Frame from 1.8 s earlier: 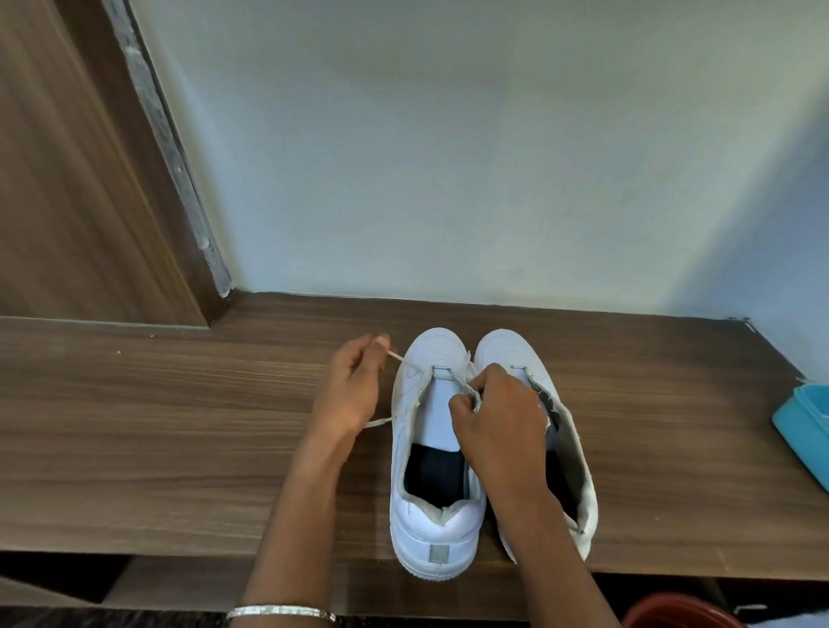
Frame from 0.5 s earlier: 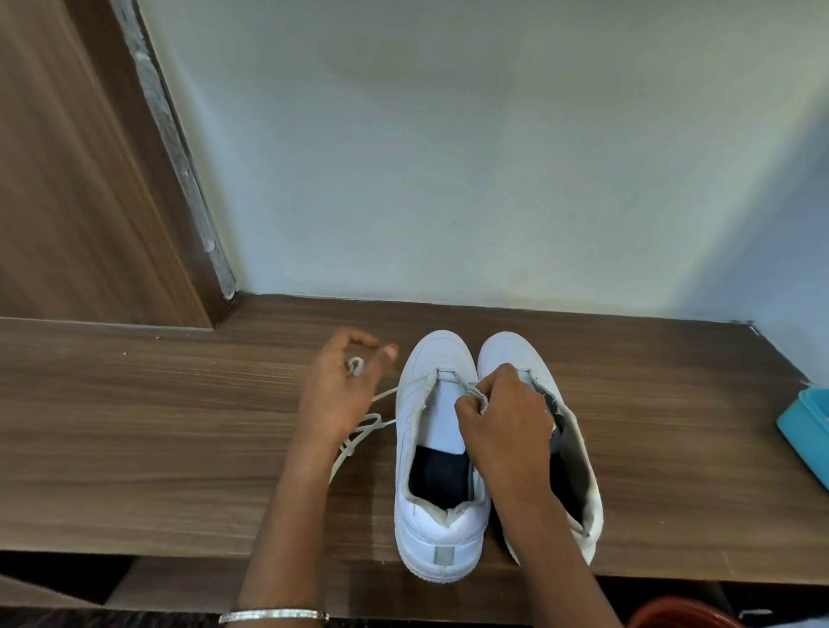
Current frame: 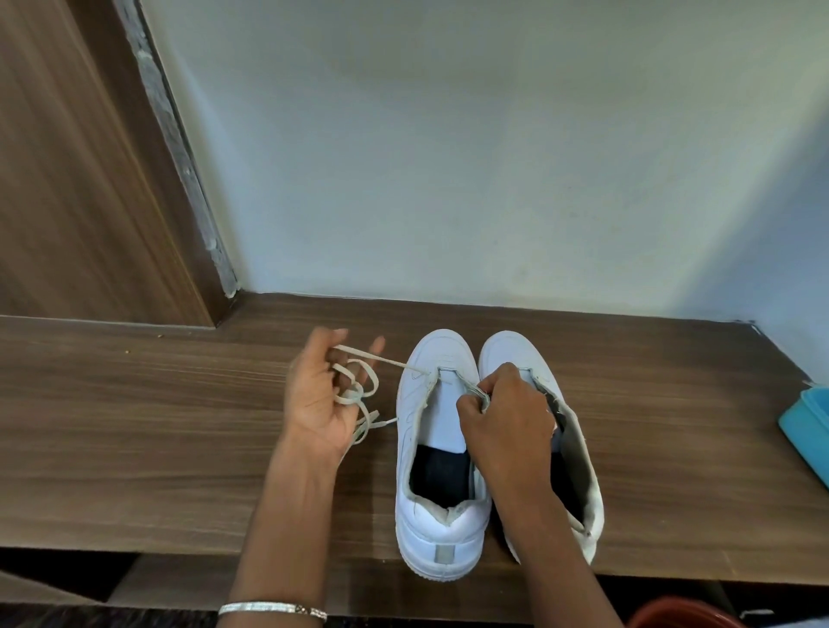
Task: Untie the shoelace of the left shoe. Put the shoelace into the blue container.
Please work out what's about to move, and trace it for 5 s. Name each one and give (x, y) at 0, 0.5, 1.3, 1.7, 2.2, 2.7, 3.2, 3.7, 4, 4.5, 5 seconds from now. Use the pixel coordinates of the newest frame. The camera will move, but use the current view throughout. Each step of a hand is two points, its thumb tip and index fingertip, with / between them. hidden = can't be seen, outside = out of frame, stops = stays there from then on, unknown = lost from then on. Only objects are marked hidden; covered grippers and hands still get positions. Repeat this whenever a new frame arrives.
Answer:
off-white shoelace: (359, 392) (337, 455) (437, 360) (535, 393) (737, 619) outside stops
blue plastic container: (810, 431) (810, 431) (810, 431) (810, 431) (810, 431) (810, 431) (810, 431) (825, 440) (803, 444) (697, 458) (703, 479)
white shoelace: hidden hidden hidden outside outside outside outside outside outside outside (655, 454)
left hand: (349, 331)/(343, 346) (388, 414)/(363, 393) (406, 297)/(439, 295) (580, 410)/(606, 413) outside outside outside/(828, 456) outside (810, 464)/(805, 463) (675, 478)/(703, 489) (678, 481)/(691, 481)
right hand: (479, 388)/(488, 386) (477, 385)/(489, 383) (426, 356)/(446, 323) (588, 419)/(538, 403) outside outside outside outside outside (780, 503)/(787, 478) (772, 500)/(794, 475)

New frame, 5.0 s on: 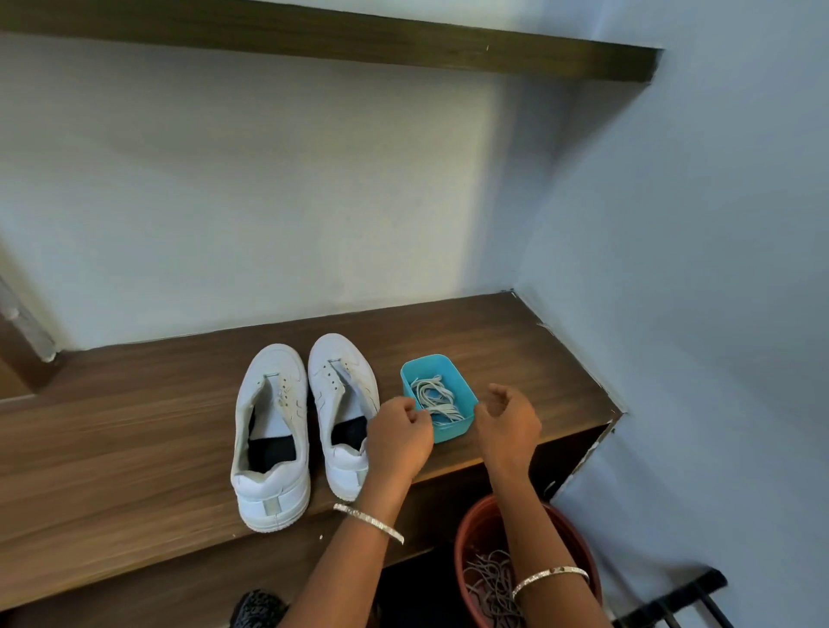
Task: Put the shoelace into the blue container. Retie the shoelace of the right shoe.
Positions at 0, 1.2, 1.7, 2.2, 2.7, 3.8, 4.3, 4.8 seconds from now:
white shoelace: (435, 396) (420, 331) (382, 335) (341, 418) (359, 421) (364, 444) (355, 444) (354, 445)
left hand: (419, 406)/(428, 404) (377, 368)/(373, 349) (317, 381)/(338, 392) (285, 349)/(299, 382) (316, 343)/(313, 342) (356, 380)/(319, 363) (324, 360)/(323, 366) (310, 365)/(322, 356)
right hand: (484, 402)/(495, 383) (425, 328)/(426, 318) (383, 337)/(374, 334) (370, 397)/(365, 366) (329, 353)/(325, 349) (342, 354)/(336, 345) (340, 364)/(337, 365) (330, 366)/(328, 362)

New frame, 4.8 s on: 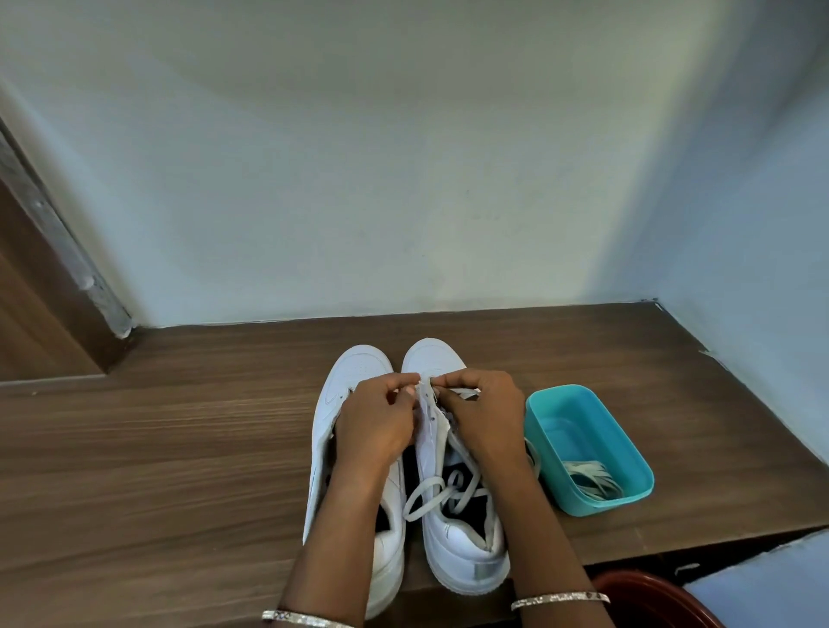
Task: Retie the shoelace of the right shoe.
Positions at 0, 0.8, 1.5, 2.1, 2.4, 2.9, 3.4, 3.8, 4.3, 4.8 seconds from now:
white shoelace: (448, 487) (480, 468) (502, 440) (506, 426) (497, 404) (476, 442) (476, 376) (503, 339) (535, 421) (434, 419)
left hand: (409, 382)/(425, 373) (354, 351)/(362, 350) (363, 383)/(349, 382) (327, 309)/(353, 335) (279, 201)/(312, 240) (99, 2)/(145, 59) (463, 329)/(459, 309) (400, 346)/(407, 369) (421, 352)/(433, 299) (471, 346)/(470, 370)
right hand: (432, 386)/(431, 380) (463, 382)/(460, 372) (495, 364)/(500, 348) (517, 445)/(528, 428) (553, 410)/(547, 406) (555, 370)/(550, 354) (494, 351)/(496, 336) (599, 335)/(584, 332) (619, 350)/(590, 313) (467, 373)/(466, 362)

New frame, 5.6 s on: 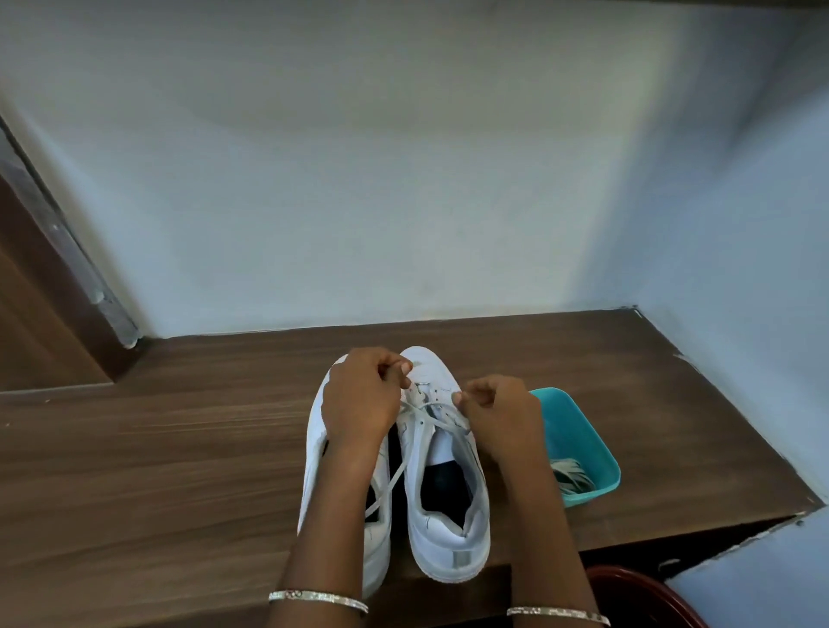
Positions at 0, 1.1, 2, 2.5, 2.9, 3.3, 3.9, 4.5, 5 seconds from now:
white shoelace: (420, 414) (417, 442) (428, 446) (429, 444) (434, 440) (434, 442) (413, 408) (426, 406) (490, 373)
left hand: (401, 357)/(411, 366) (414, 381)/(415, 384) (424, 384)/(428, 392) (423, 381)/(426, 385) (432, 385)/(433, 388) (422, 390)/(417, 415) (350, 338)/(355, 346) (399, 419)/(385, 419) (395, 448)/(388, 446)
right hand: (457, 392)/(463, 388) (419, 403)/(433, 382) (459, 400)/(446, 385) (464, 406)/(446, 384) (450, 389)/(444, 380) (441, 385)/(441, 386) (559, 315)/(552, 313) (451, 398)/(462, 409) (585, 343)/(572, 349)

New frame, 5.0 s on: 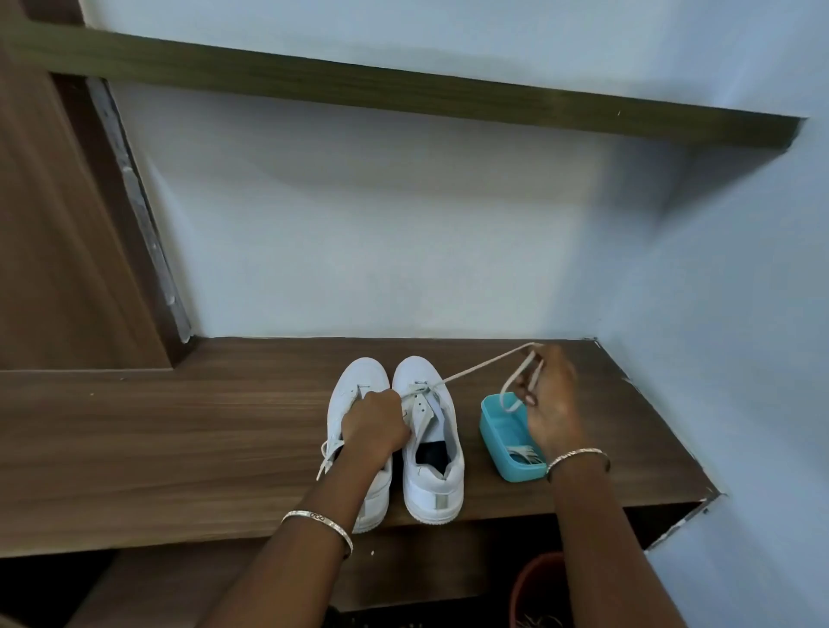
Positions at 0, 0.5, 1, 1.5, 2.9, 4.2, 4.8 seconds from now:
white shoelace: (469, 370) (448, 398) (445, 379) (446, 386) (452, 271) (530, 219) (544, 214)
left hand: (397, 424)/(391, 422) (398, 391)/(396, 406) (375, 358)/(383, 360) (394, 331)/(394, 349) (461, 189)/(477, 209) (528, 41)/(540, 73) (578, 172)/(578, 212)
right hand: (535, 352)/(525, 354) (453, 396)/(451, 388) (503, 360)/(493, 369) (489, 364)/(487, 383) (625, 92)/(602, 81) (572, 20)/outside outside

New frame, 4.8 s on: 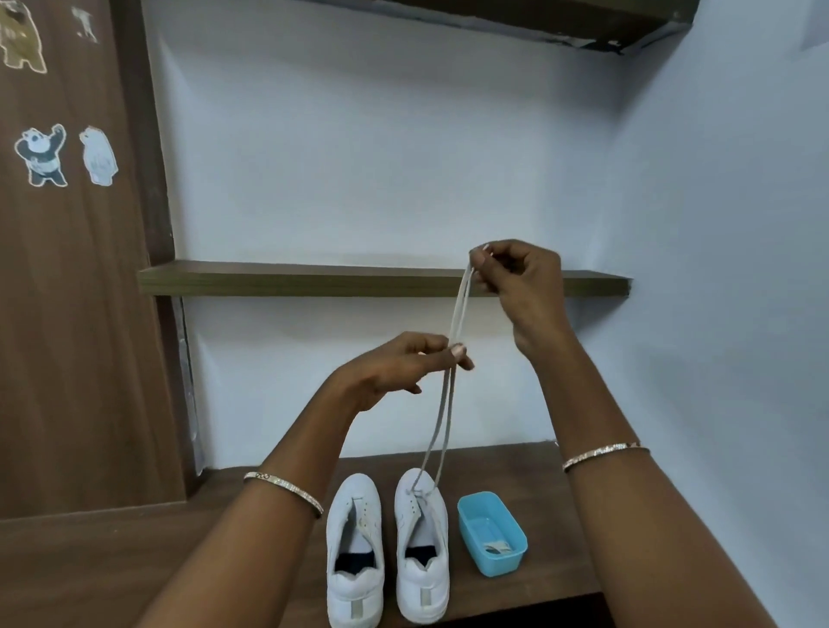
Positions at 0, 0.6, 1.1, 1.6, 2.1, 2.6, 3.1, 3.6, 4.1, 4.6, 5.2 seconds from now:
white shoelace: (451, 369) (448, 399) (432, 586) (434, 590) (425, 610) (412, 532) (405, 532) (410, 539) (407, 526) (408, 517) (416, 529)
left hand: (462, 350)/(469, 365) (434, 397)/(443, 418) (404, 531)/(419, 546) (397, 500)/(408, 507) (429, 486)/(404, 505) (402, 502)/(409, 503) (400, 505)/(405, 505) (401, 500)/(406, 502) (376, 472)/(383, 475) (366, 448)/(374, 446) (388, 492)/(385, 497)
right hand: (474, 258)/(475, 259) (523, 304)/(520, 310) (446, 534)/(447, 534) (441, 482)/(445, 480) (429, 467)/(427, 474) (421, 498)/(422, 494) (416, 503)/(412, 503) (416, 504)/(413, 495) (419, 504)/(420, 486) (415, 506)/(422, 495) (415, 496)/(413, 484)

